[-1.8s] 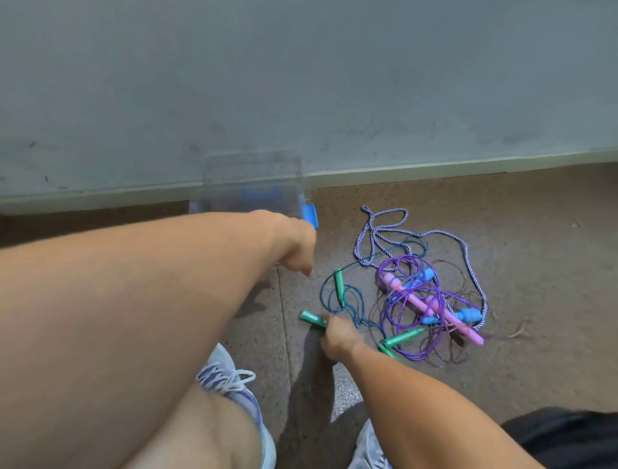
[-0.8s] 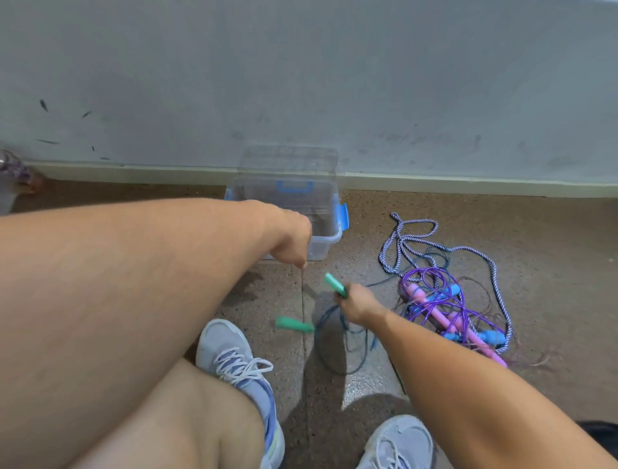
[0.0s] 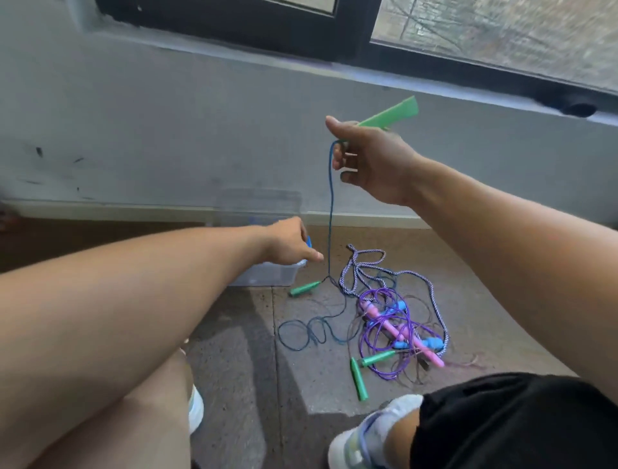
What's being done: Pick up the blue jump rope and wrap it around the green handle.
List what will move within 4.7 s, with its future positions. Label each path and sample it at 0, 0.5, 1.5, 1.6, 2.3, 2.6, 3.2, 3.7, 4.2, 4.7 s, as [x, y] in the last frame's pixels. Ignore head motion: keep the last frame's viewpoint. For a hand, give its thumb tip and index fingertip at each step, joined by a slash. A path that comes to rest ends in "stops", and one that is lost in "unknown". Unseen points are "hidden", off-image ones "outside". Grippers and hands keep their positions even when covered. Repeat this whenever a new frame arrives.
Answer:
blue jump rope with green handles: [329, 271] [307, 268] [313, 268] [300, 274] [314, 258] [296, 238] [314, 257] [294, 242] [296, 220] [292, 227]
left hand: [326, 257]/[303, 241] [310, 251]/[299, 260] [267, 231]/[267, 234] [241, 242]/[237, 249] [286, 214]/[283, 230] [238, 209]/[228, 217] [337, 208]/[337, 232] [292, 137]/[314, 167] [307, 109]/[332, 140] [274, 158]/[277, 156]
right hand: [325, 123]/[338, 137] [332, 186]/[331, 192] [329, 267]/[345, 275] [358, 292]/[371, 289] [315, 216]/[334, 224] [372, 269]/[383, 277] [291, 169]/[288, 179] [306, 244]/[308, 238] [297, 238]/[297, 239] [327, 232]/[326, 242]

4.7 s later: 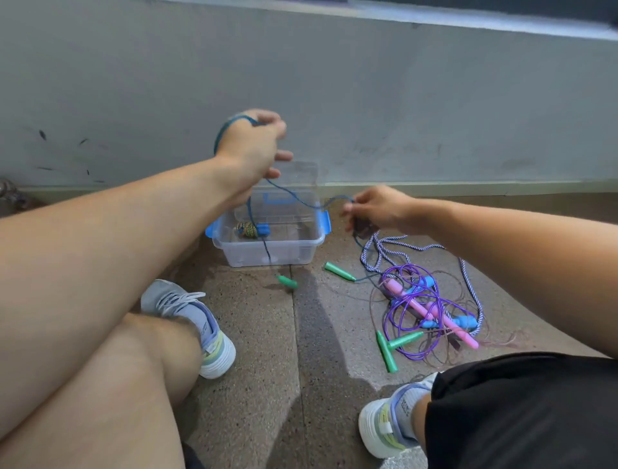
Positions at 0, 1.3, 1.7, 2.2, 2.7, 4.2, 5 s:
blue jump rope with green handles: [304, 205] [296, 201] [308, 255] [305, 244] [309, 229] [308, 203] [300, 179]
left hand: [277, 124]/[282, 121] [267, 89]/[275, 116] [218, 249]/[205, 256] [305, 261]/[310, 252] [292, 219]/[273, 236] [298, 225]/[294, 221] [306, 218]/[293, 201]
right hand: [345, 208]/[344, 220] [306, 271]/[330, 279] [387, 259]/[412, 259] [309, 240]/[317, 255] [340, 235]/[337, 257] [350, 163]/[350, 179] [335, 173]/[324, 158]

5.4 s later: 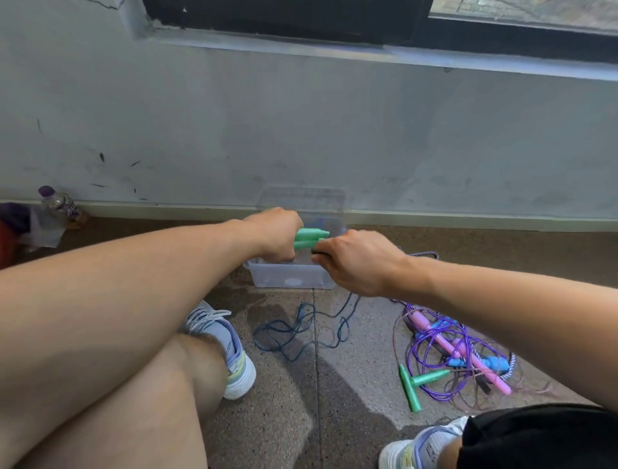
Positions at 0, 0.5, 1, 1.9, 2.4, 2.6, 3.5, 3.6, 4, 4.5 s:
blue jump rope with green handles: [309, 239] [331, 250] [317, 218] [326, 203] [334, 243] [337, 241] [328, 191] [316, 192] [319, 217] [341, 206]
left hand: [295, 256]/[290, 243] [353, 252]/[313, 255] [316, 200]/[282, 228] [310, 169]/[297, 208] [337, 199]/[318, 224] [341, 195]/[319, 224] [296, 168]/[309, 194] [277, 169]/[284, 189] [299, 165]/[289, 202] [323, 175]/[318, 205]
right hand: [313, 251]/[324, 258] [332, 239]/[345, 232] [332, 250]/[330, 255] [325, 244]/[311, 242] [335, 238]/[370, 226] [338, 229]/[350, 230] [320, 225]/[303, 227] [306, 238]/[294, 234] [326, 214]/[345, 228] [357, 212]/[349, 228]

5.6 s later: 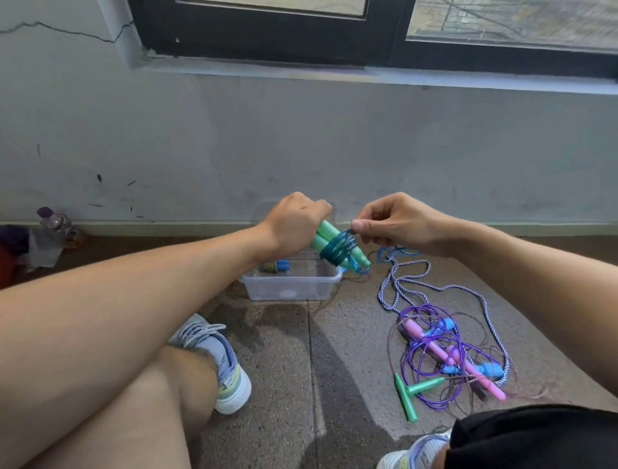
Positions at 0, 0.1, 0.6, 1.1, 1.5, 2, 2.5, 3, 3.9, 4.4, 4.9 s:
blue jump rope with green handles: [334, 244] [337, 228] [317, 206] [322, 247] [335, 215] [299, 217] [337, 224] [310, 211] [311, 198] [320, 226] [334, 202]
left hand: [325, 203]/[305, 224] [325, 195]/[316, 217] [282, 164]/[285, 197] [323, 193]/[297, 225] [316, 174]/[302, 207] [282, 165]/[275, 203] [321, 181]/[302, 213] [280, 165]/[281, 204] [274, 171]/[284, 198] [307, 170]/[290, 212] [319, 188]/[318, 202]
right hand: [349, 225]/[357, 238] [350, 210]/[357, 230] [299, 235]/[294, 257] [336, 216]/[351, 232] [344, 221]/[337, 240] [309, 209]/[313, 239] [340, 208]/[342, 219] [288, 247]/[287, 265] [318, 228]/[306, 237] [339, 235]/[356, 250] [357, 204]/[370, 222]

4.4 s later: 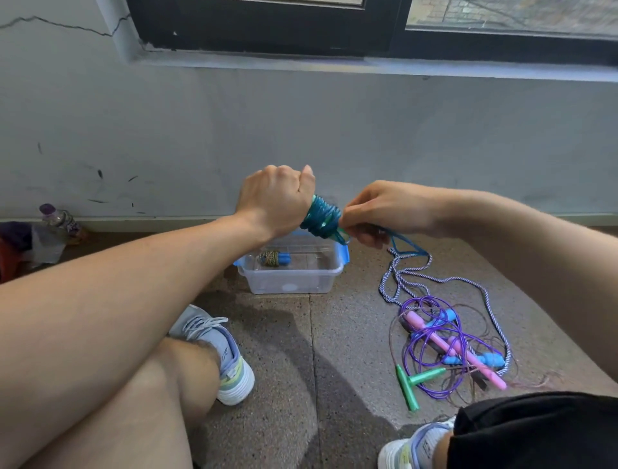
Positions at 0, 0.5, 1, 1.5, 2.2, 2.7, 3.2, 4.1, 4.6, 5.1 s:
blue jump rope with green handles: [320, 217] [333, 192] [302, 179] [336, 198] [339, 204] [324, 216] [333, 213] [320, 226] [318, 209] [330, 204]
left hand: [306, 160]/[290, 202] [319, 178]/[317, 192] [261, 157]/[276, 188] [330, 182]/[339, 176] [338, 191]/[350, 197] [330, 199]/[333, 201] [344, 204]/[339, 196] [341, 213]/[334, 213] [329, 194]/[325, 194] [334, 191]/[335, 189]
right hand: [339, 224]/[356, 239] [356, 194]/[370, 211] [317, 198]/[312, 199] [343, 192]/[345, 192] [347, 183]/[351, 174] [334, 202]/[333, 194] [343, 187]/[348, 189] [332, 206]/[337, 205] [340, 188]/[341, 189] [346, 186]/[343, 181]

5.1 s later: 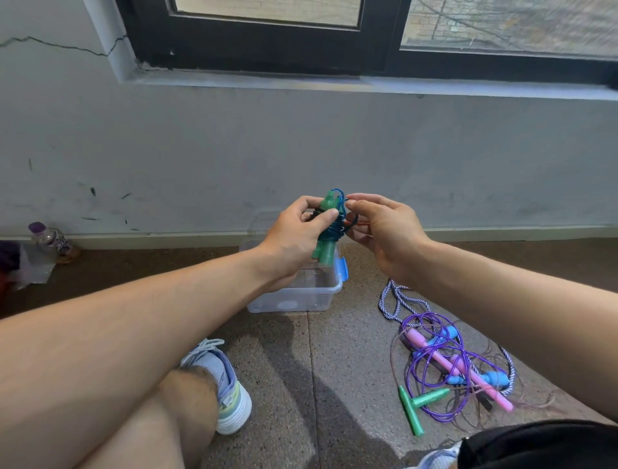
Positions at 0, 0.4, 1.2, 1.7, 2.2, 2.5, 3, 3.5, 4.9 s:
left hand: [334, 213]/[335, 210] [349, 231]/[342, 207] [331, 219]/[330, 207] [342, 218]/[339, 202] [342, 229]/[342, 211] [339, 226]/[337, 206] [350, 222]/[345, 204] [350, 219]/[344, 203] [343, 233]/[341, 217]

